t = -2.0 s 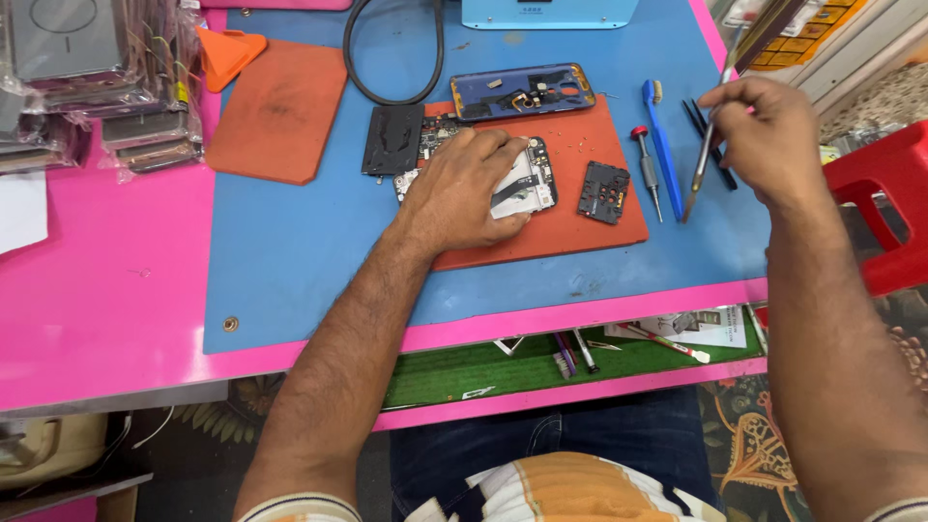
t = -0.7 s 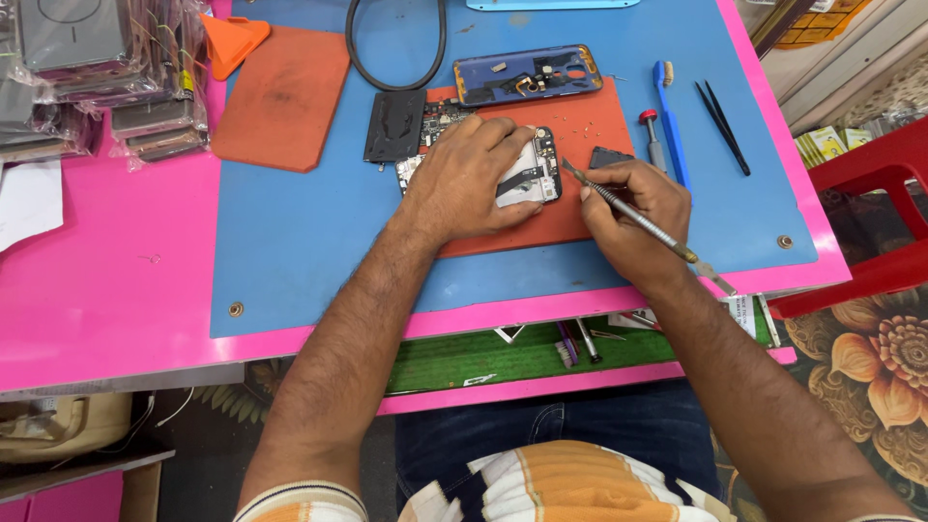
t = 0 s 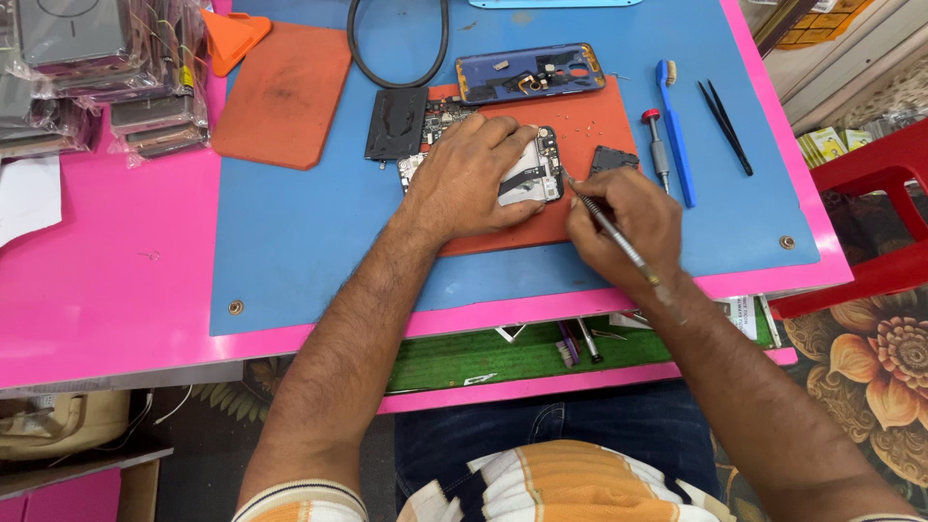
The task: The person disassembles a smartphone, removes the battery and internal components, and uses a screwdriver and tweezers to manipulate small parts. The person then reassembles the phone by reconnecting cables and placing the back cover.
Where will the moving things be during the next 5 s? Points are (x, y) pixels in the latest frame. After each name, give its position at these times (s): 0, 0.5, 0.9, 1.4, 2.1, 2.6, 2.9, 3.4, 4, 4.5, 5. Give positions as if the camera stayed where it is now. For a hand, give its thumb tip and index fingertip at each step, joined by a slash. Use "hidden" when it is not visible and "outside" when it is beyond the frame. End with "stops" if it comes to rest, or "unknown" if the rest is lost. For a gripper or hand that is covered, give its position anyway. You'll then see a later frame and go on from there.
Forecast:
metal double-ended pry tool: (616, 238) (641, 227) (627, 252) (612, 259) (607, 258) (646, 240) (643, 208) (634, 222) (614, 236) (670, 179) (671, 185)
left hand: (532, 207)/(530, 127) (535, 208)/(530, 129) (535, 208)/(531, 129) (535, 207)/(530, 131) (535, 207)/(527, 129) (535, 210)/(529, 127) (539, 205)/(533, 121) (542, 205)/(529, 122) (544, 211)/(529, 129) (542, 225)/(534, 147) (544, 224)/(536, 148)
right hand: (577, 198)/(584, 188) (590, 187)/(595, 178) (589, 227)/(590, 207) (582, 227)/(580, 214) (579, 230)/(573, 216) (599, 207)/(597, 191) (600, 176)/(596, 165) (597, 191)/(596, 173) (582, 199)/(580, 183) (614, 181)/(618, 170) (612, 186)/(619, 180)

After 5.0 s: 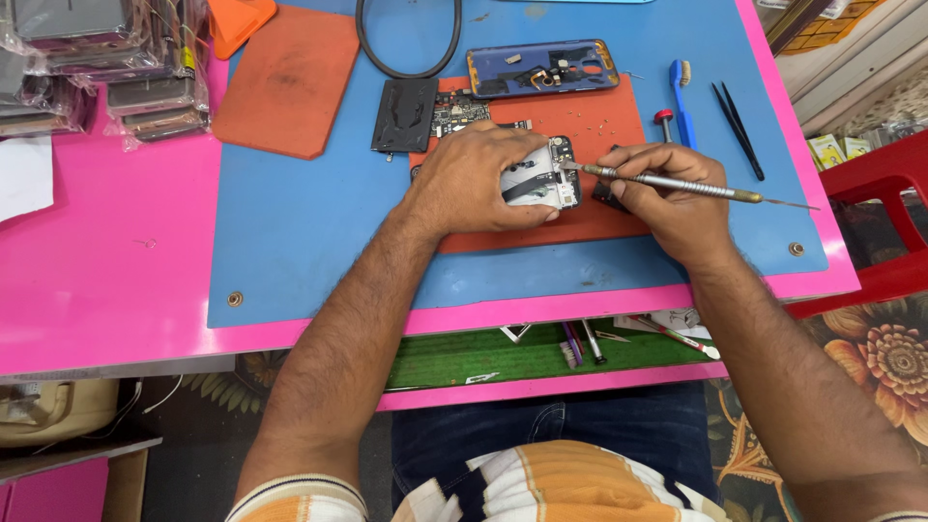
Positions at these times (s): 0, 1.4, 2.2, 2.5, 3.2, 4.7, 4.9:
metal double-ended pry tool: (676, 183) (659, 211) (667, 193) (647, 199) (617, 222) stops
opened smartphone frame: (499, 178) (495, 180) (498, 158) stops
small charging circuit board: (567, 158) (562, 158) (567, 129) stops
left hand: (547, 218)/(540, 141) (541, 215)/(536, 141) (551, 193)/(539, 103) stops
right hand: (617, 182)/(623, 176) (606, 197)/(603, 196) (621, 168)/(619, 152) (606, 171)/(607, 156) (578, 182)/(587, 169) stops

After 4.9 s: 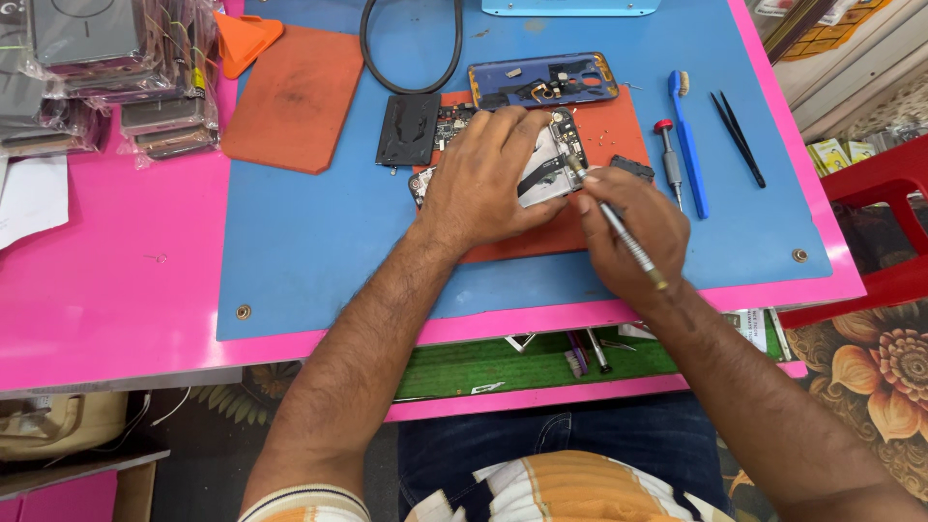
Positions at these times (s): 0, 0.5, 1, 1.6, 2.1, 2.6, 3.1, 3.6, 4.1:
metal double-ended pry tool: (624, 233) (599, 242) (635, 224) (595, 237) (588, 241) (605, 233) (668, 211) (666, 218) (671, 208)
right hand: (582, 193)/(592, 180) (573, 203)/(573, 192) (589, 192)/(598, 174) (567, 200)/(573, 189) (561, 206)/(566, 191) (570, 203)/(580, 188) (632, 181)/(627, 166) (637, 190)/(634, 158) (620, 173)/(631, 153)

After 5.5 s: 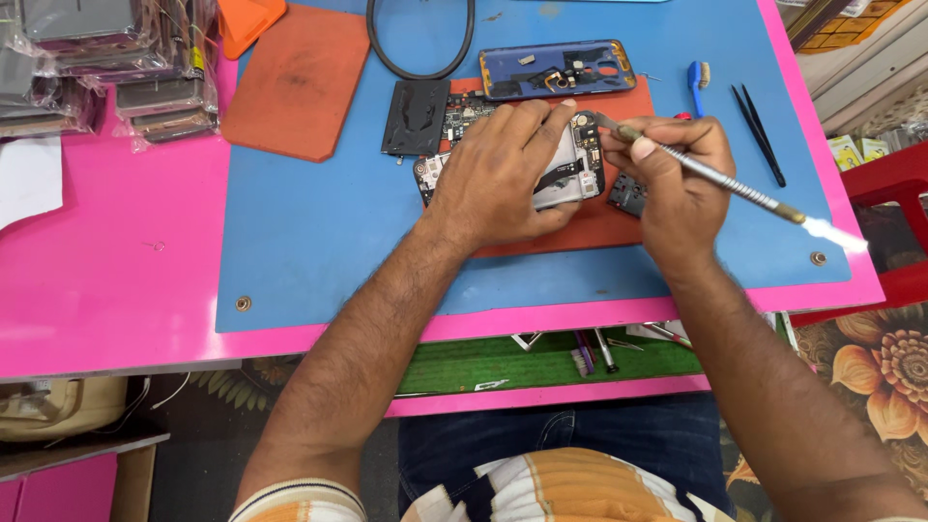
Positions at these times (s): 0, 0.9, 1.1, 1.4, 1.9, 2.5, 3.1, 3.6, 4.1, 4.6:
metal double-ended pry tool: (716, 175) (726, 177) (721, 179) (711, 186) (709, 182) (704, 165) (633, 198) (620, 197) (650, 195) (707, 115)
opened smartphone frame: (510, 165) (511, 160) (511, 161) (509, 166) (506, 170) (507, 170) (500, 166) (499, 167) (502, 169) (516, 205)
small charging circuit board: (590, 139) (589, 128) (588, 131) (584, 138) (582, 144) (583, 143) (580, 142) (578, 145) (602, 133) (598, 83)
left hand: (569, 197)/(567, 101) (571, 197)/(565, 93) (569, 198)/(565, 94) (565, 203)/(563, 103) (566, 208)/(561, 109) (567, 213)/(571, 107) (560, 203)/(573, 111) (553, 204)/(573, 113) (555, 217)/(563, 113) (563, 250)/(568, 175)
right hand: (647, 139)/(657, 134) (665, 145)/(663, 126) (664, 150)/(652, 130) (652, 153)/(641, 135) (649, 153)/(637, 139) (659, 143)/(639, 130) (585, 168)/(610, 150) (580, 167)/(606, 157) (608, 151)/(635, 143) (626, 102)/(650, 67)

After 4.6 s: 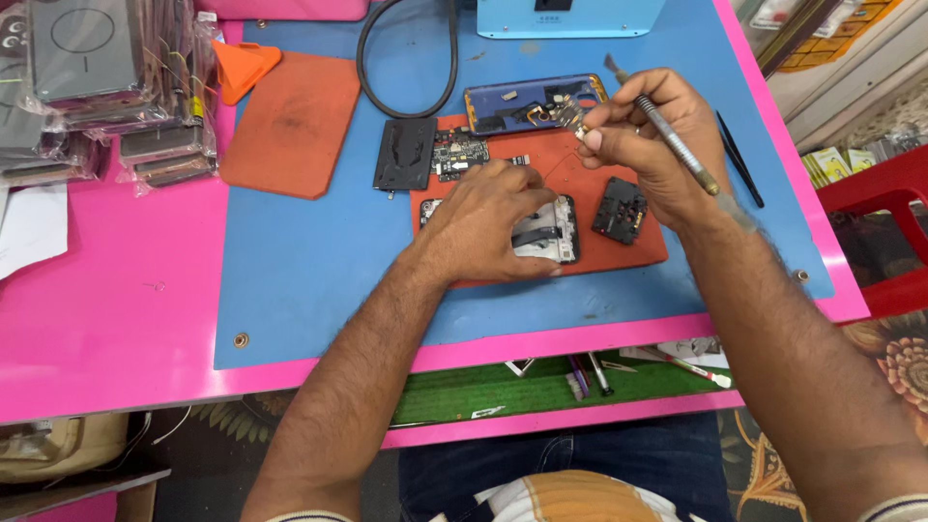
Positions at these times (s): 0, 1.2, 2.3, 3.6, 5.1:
metal double-ended pry tool: (676, 142) (648, 169) (674, 165) stops
small charging circuit board: (571, 116) (552, 143) (563, 146) (564, 138) (556, 145)
left hand: (548, 274)/(549, 202) (531, 143)/(539, 126) (532, 140)/(545, 130) (529, 137)/(540, 134) (551, 158)/(553, 154)
right hand: (599, 133)/(619, 99) (580, 149)/(598, 117) (600, 146)/(618, 112) (602, 134)/(618, 118) (596, 144)/(614, 128)

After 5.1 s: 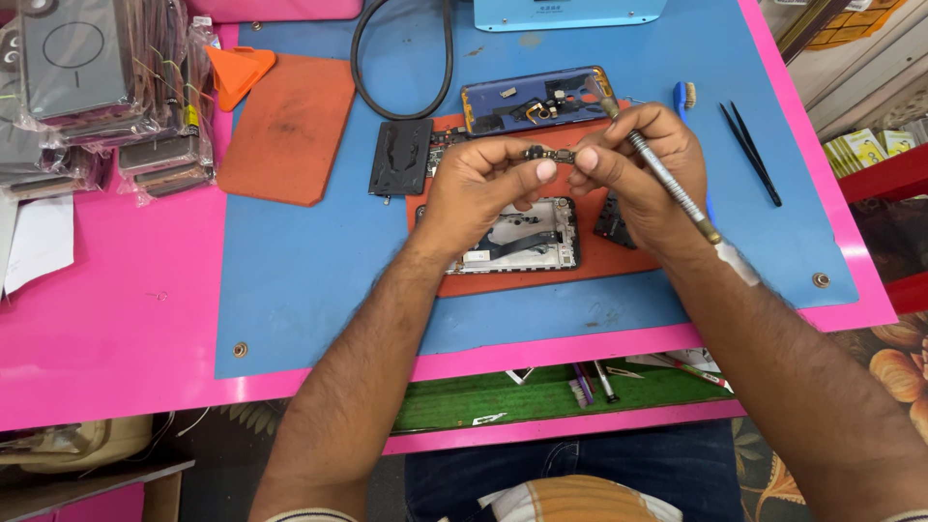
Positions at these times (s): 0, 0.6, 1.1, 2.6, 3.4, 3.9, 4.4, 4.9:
metal double-ended pry tool: (670, 180) (702, 169) (697, 149) (711, 106) (697, 139) (693, 185) (683, 185) (693, 181)
small charging circuit board: (550, 154) (528, 143) (533, 145) (534, 138) stops
left hand: (545, 167)/(549, 163) (526, 146)/(533, 137) (534, 152)/(541, 138) (535, 149)/(540, 116) (535, 145)/(540, 117) stops
right hand: (591, 153)/(611, 135) (607, 151)/(589, 120) (600, 145)/(591, 136) (589, 147)/(615, 120) (586, 151)/(599, 132) (591, 159)/(606, 144) (579, 163)/(590, 146) (598, 140)/(613, 130)

